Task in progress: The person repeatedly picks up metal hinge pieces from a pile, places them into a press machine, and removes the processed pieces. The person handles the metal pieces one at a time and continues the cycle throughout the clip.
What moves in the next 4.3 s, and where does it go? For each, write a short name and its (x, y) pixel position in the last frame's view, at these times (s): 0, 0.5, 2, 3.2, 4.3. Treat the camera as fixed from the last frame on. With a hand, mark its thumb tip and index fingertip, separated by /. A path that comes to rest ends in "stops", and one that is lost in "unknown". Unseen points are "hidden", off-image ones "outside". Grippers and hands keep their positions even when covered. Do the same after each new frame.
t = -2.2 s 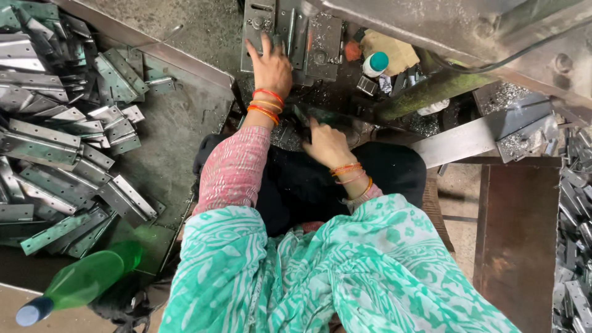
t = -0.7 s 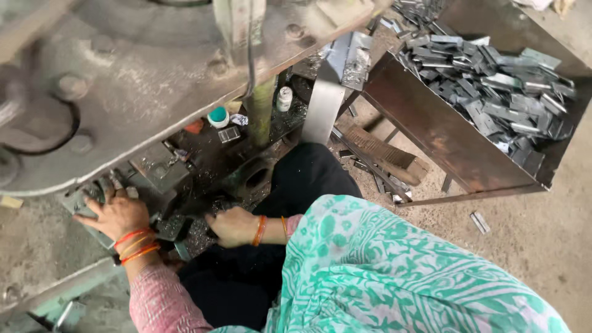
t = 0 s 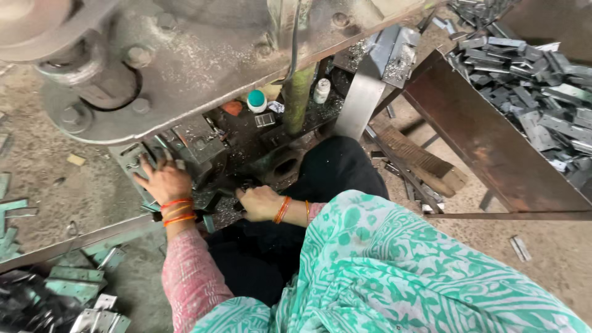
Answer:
steel butt hinge: (166, 153) (173, 170) (159, 174) (158, 173) (193, 175)
left hand: (180, 160)/(168, 149) (202, 195)/(186, 182) (159, 194)/(151, 192) (159, 192)/(148, 187) (162, 180)/(162, 174)
right hand: (249, 213)/(244, 192) (245, 218)/(242, 200) (246, 217)/(233, 196) (278, 229)/(247, 214) (221, 172)/(220, 164)

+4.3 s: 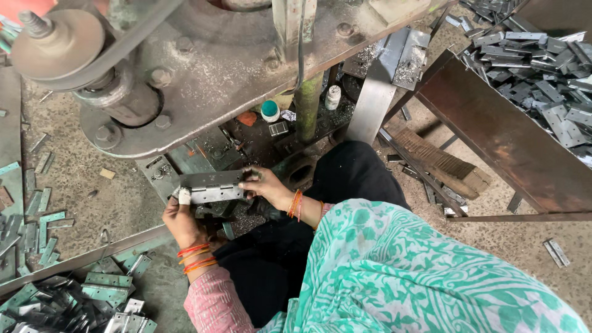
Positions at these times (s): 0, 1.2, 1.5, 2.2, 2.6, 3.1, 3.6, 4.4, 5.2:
steel butt hinge: (213, 187) (189, 172) (188, 173) (186, 168) (193, 168) stops
dark metal machine lever handle: (245, 209) (245, 209) (245, 209) (237, 201) (242, 198) (248, 204) stops
left hand: (185, 192)/(185, 186) (212, 201)/(195, 179) (206, 198)/(195, 176) (211, 196)/(190, 175) (217, 190)/(200, 180) (216, 190)/(195, 173) (214, 193)/(195, 178) (214, 194)/(199, 183) (213, 193)/(199, 184)
right hand: (239, 184)/(238, 176) (210, 188)/(202, 185) (222, 195)/(199, 184) (262, 226)/(240, 212) (265, 222)/(246, 201) (437, 278)/(379, 266) outside (317, 274)/(276, 257) (301, 273)/(269, 257)

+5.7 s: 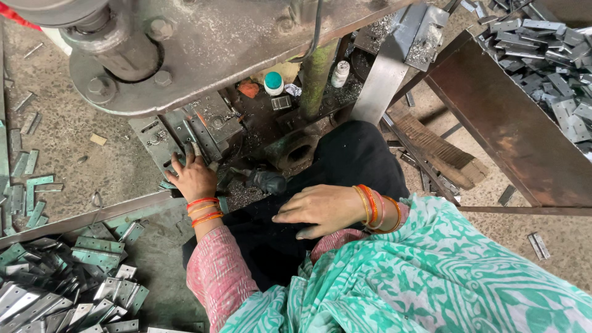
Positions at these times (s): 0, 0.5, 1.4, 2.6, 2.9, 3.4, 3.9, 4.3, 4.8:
steel butt hinge: (192, 137) (193, 138) (192, 142) (187, 136) (186, 135) stops
dark metal machine lever handle: (251, 176) (251, 176) (251, 176) (251, 176) (251, 176) (235, 165) (236, 163) (238, 165) (240, 167)
left hand: (214, 165)/(198, 151) (207, 167)/(198, 157) (210, 171)/(198, 159) (206, 162)/(193, 155) (197, 162)/(189, 142) (202, 153)/(186, 136) (199, 149)/(183, 133) (199, 151)/(186, 146) (200, 150)/(186, 136)
right hand: (303, 240)/(274, 220) (306, 242)/(279, 221) (361, 249)/(348, 246) (384, 181)/(386, 160) (280, 164)/(269, 160) (244, 182)/(242, 165) (244, 184)/(246, 169) (244, 187)/(245, 169) (248, 186)/(248, 169)

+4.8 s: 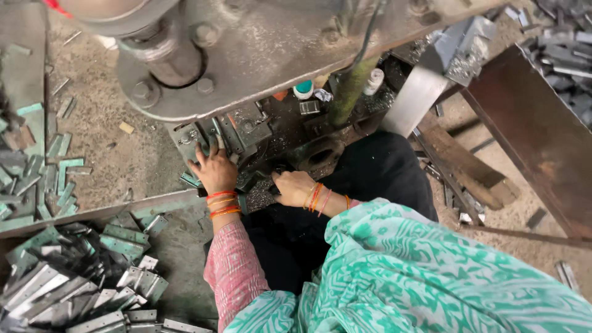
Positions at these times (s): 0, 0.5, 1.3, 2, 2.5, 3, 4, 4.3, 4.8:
steel butt hinge: (219, 134) (223, 139) (225, 140) (229, 130) (233, 129) (233, 125) (232, 124) (232, 127) (224, 119)
dark metal machine lever handle: (271, 177) (276, 180) (290, 189) (293, 182) (283, 166) (291, 175) stops
left hand: (232, 155)/(219, 140) (237, 163)/(225, 145) (242, 162)/(228, 150) (242, 155)/(232, 144) (246, 155)/(240, 150) (252, 151)/(236, 138) (245, 147)/(232, 133) (246, 152)/(238, 142) (239, 143)/(233, 139)
right hand: (279, 197)/(279, 179) (282, 202)/(286, 186) (297, 210)/(298, 191) (300, 206)/(299, 183) (289, 190)/(290, 171) (300, 197)/(296, 173) (298, 201)/(292, 172) (300, 201)/(293, 175) (300, 196)/(294, 171)

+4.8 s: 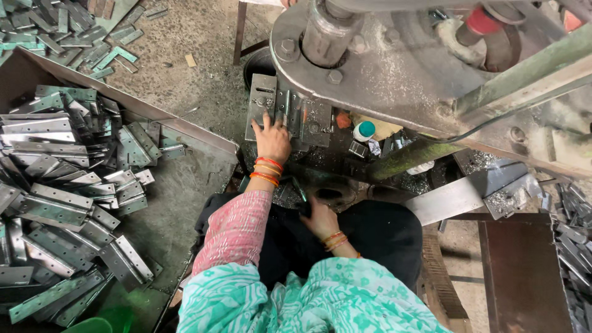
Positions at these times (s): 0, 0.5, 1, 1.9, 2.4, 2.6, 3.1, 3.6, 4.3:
steel butt hinge: (287, 110) (286, 113) (288, 113) (288, 112) (286, 110) (285, 112) (282, 116) stops
dark metal machine lever handle: (302, 195) (301, 190) (301, 190) (301, 198) (299, 192) (298, 195) (293, 186) (293, 200) (296, 203)
right hand: (300, 214)/(309, 191) (302, 211)/(310, 193) (302, 209)/(311, 191) (297, 220)/(306, 193) (299, 214)/(305, 190) (297, 218)/(306, 195) (293, 207)/(303, 193) (291, 221)/(300, 204) (293, 223)/(302, 203)

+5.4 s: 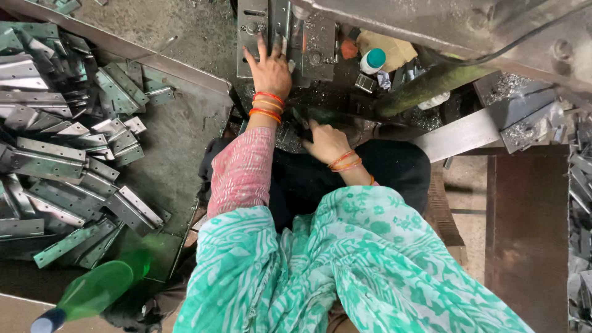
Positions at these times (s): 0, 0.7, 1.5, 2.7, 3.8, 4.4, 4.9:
steel butt hinge: (286, 31) (278, 35) (95, 180) hidden hidden hidden (144, 184)
dark metal machine lever handle: (302, 123) (302, 138) (298, 122) (297, 118) (297, 118) (297, 117) (302, 119)
left hand: (287, 63)/(282, 45) (286, 54)/(278, 30) (142, 172)/(120, 167) (148, 170)/(127, 161) (190, 202)/(183, 178) (180, 202)/(176, 173) (184, 213)/(176, 184)
right hand: (304, 144)/(312, 126) (298, 160)/(308, 132) (297, 147)/(304, 126) (294, 146)/(303, 124) (293, 147)/(302, 126) (294, 148)/(303, 124) (300, 147)/(309, 122)

